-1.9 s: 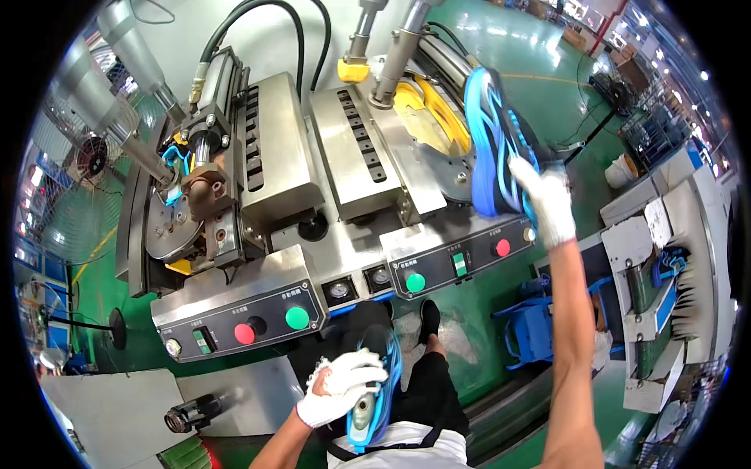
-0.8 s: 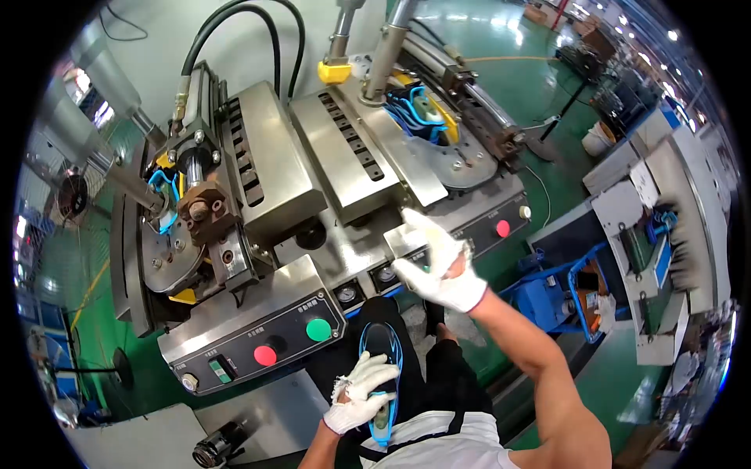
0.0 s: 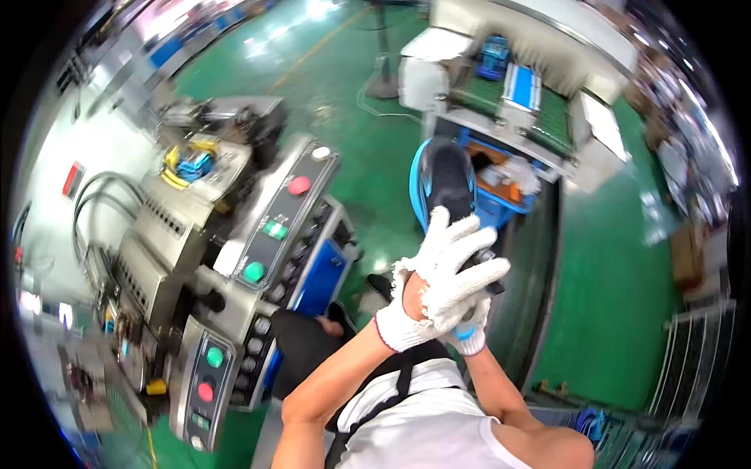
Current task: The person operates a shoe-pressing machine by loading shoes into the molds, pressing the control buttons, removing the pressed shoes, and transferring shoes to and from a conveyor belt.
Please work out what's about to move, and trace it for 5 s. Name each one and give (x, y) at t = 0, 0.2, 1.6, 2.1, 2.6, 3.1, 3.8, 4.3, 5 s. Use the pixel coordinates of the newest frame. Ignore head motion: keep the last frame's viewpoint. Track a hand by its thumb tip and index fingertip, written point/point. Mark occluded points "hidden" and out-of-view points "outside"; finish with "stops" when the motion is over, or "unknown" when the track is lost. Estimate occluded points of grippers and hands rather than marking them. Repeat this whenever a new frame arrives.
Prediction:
black and blue sneaker: (446, 211) (538, 195) hidden hidden hidden hidden hidden hidden hidden
black and blue sneaker: (111, 319) (111, 319) (111, 319) (111, 319) (111, 319) (111, 319) (126, 337) (121, 338) outside
black and blue sneaker: hidden hidden hidden outside outside outside (274, 342) (285, 331) (130, 351)
left hand: (475, 302)/(498, 272) (515, 320)/(551, 293) outside outside outside outside (134, 340)/(116, 333) (114, 329)/(103, 333) outside
right hand: (430, 301)/(459, 258) (527, 234)/(523, 222) (328, 308)/(324, 288) (397, 256)/(399, 243) (397, 265)/(400, 250) (286, 360)/(286, 343) (282, 332)/(274, 326) (309, 340)/(308, 321) (121, 349)/(124, 343)

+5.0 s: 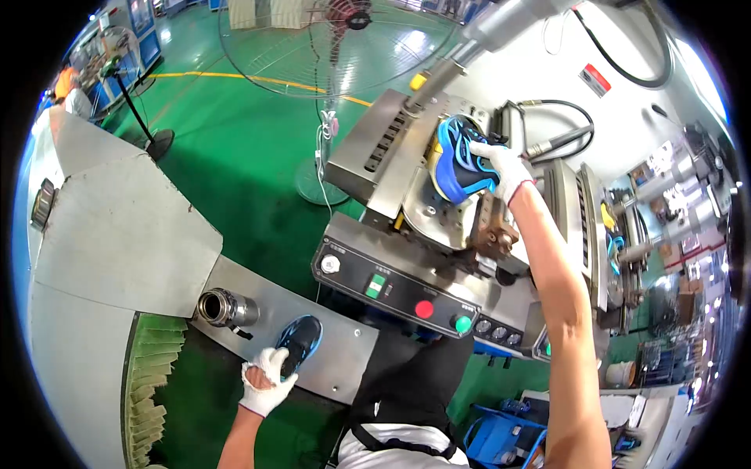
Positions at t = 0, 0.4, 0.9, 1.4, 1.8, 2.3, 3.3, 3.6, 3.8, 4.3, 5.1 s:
black and blue sneaker: (296, 348) (294, 336) (309, 354) (470, 408) (590, 463) (619, 440) hidden hidden hidden hidden hidden
black and blue sneaker: (462, 159) (454, 167) (482, 155) stops
black and blue sneaker: hidden hidden hidden hidden hidden hidden hidden (160, 443) (159, 444) (214, 421) (506, 421)
left hand: (294, 378)/(283, 355) (297, 367)/(287, 346) (315, 370)/(315, 355) (479, 397)/(483, 394) outside (493, 422)/(508, 410) (165, 442)/(152, 445) (148, 439)/(146, 443) (139, 434)/(135, 436) (211, 423)/(197, 417) (562, 411)/(585, 385)
right hand: (470, 148)/(470, 150) (443, 156)/(457, 159) (429, 334)/(458, 292) (441, 457)/(476, 406) (551, 463)/(558, 462) (607, 432)/(607, 441) (474, 368)/(483, 347) (518, 380)/(528, 362) (534, 411)/(544, 396) (476, 386)/(484, 370) (513, 432)/(520, 410)

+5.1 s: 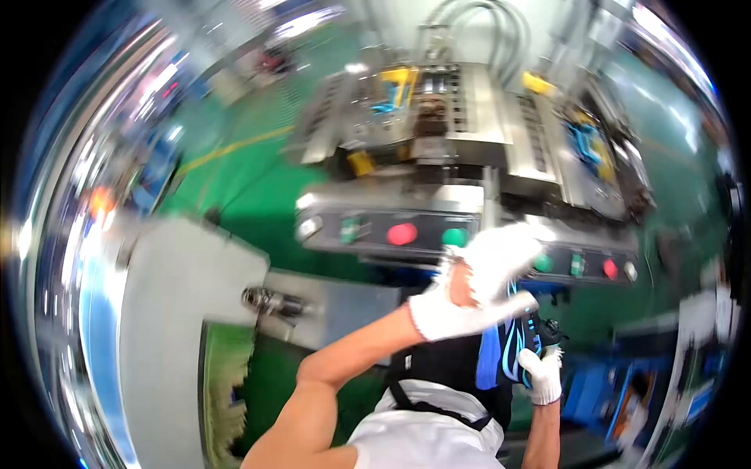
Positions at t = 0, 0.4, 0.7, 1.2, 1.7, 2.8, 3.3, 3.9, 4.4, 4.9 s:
black and blue sneaker: (583, 143) (583, 143) (579, 146) (613, 157) (466, 295) (471, 315) (658, 401) hidden hidden hidden
black and blue sneaker: (512, 340) (586, 327) (579, 333) (596, 319) (601, 135) (586, 119) stops
left hand: (526, 300)/(536, 253) (595, 152)/(585, 121) (589, 128)/(587, 121) (599, 128)/(603, 117) (451, 320)/(468, 313) (466, 323)/(477, 312) (602, 434)/(623, 433) (528, 392)/(548, 376) (355, 327)/(351, 322) (265, 378)/(262, 372)
right hand: (521, 353)/(531, 326) (585, 361)/(578, 344) (580, 365)/(570, 357) (588, 350)/(593, 339) (606, 138)/(622, 144) (516, 267)/(550, 238) (566, 416)/(588, 403) unknown

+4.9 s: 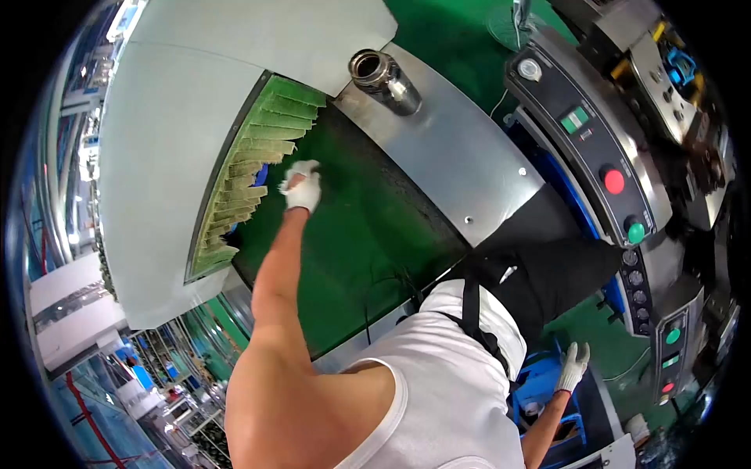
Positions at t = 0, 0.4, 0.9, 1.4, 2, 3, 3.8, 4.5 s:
black and blue sneaker: (681, 67) (681, 67) (681, 67) (681, 67) (677, 72) (444, 165) (461, 139) (469, 153)
black and blue sneaker: (259, 176) (258, 178) (284, 181) (526, 233) (592, 371) hidden (671, 64) (677, 58)
left hand: (315, 175)/(315, 164) (262, 155)/(254, 150) (287, 178)/(267, 169) (491, 253)/(518, 190) unknown
right hand: (576, 344)/(585, 342) (581, 371)/(589, 371) (558, 362)/(571, 362) (586, 267)/(557, 245) (592, 369)/(593, 344) unknown

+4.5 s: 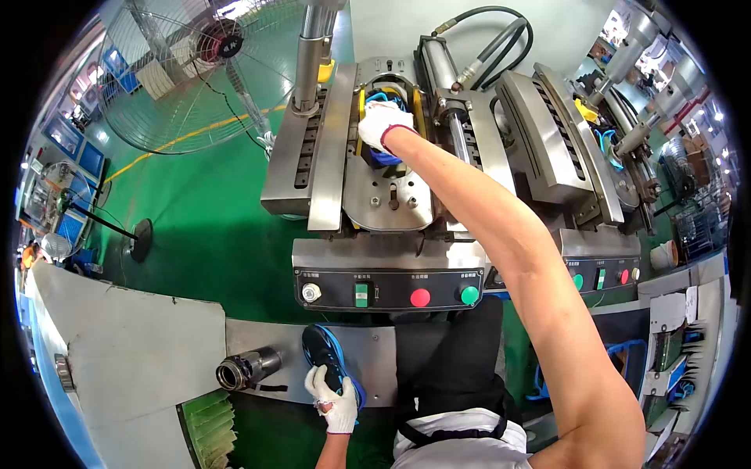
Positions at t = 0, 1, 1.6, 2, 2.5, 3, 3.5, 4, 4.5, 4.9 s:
black and blue sneaker: (332, 366) (373, 386) (624, 402) (676, 354) hidden hidden hidden (690, 339) stops
black and blue sneaker: (384, 131) (405, 117) stops
black and blue sneaker: hidden hidden hidden hidden hidden outside outside outside outside (625, 412)
left hand: (346, 382)/(323, 368) (351, 367)/(345, 364) (625, 406)/(645, 391) (582, 410)/(602, 389) (382, 394)/(370, 387) (330, 441)/(325, 440) outside outside (340, 441)/(334, 438) (587, 370)/(620, 339)
right hand: (369, 129)/(374, 125) (437, 351)/(451, 296) (579, 424)/(609, 397) (674, 352)/(674, 370) (654, 351)/(655, 355) (518, 354)/(525, 336) (549, 329)/(553, 314) (551, 348)/(561, 329) (392, 445)/(378, 422) (547, 402)/(548, 373)

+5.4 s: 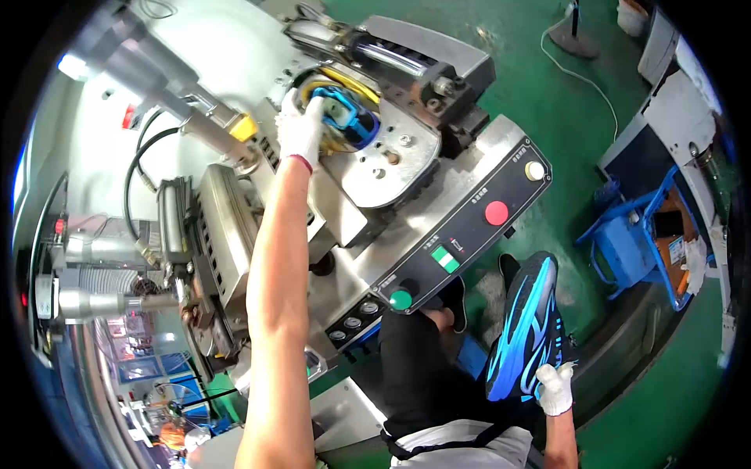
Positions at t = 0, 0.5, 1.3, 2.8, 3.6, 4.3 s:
black and blue sneaker: (343, 115) (304, 109) (372, 384) (676, 435) hidden hidden
black and blue sneaker: (528, 331) (520, 316) (340, 109) (288, 101) stops
left hand: (319, 97)/(295, 89) (251, 94)/(242, 81) (355, 415)/(364, 407) unknown
right hand: (537, 369)/(552, 376) (534, 355)/(543, 361) (316, 120)/(336, 90) (621, 446)/(655, 415) (711, 288)/(718, 284) (524, 337)/(533, 311)

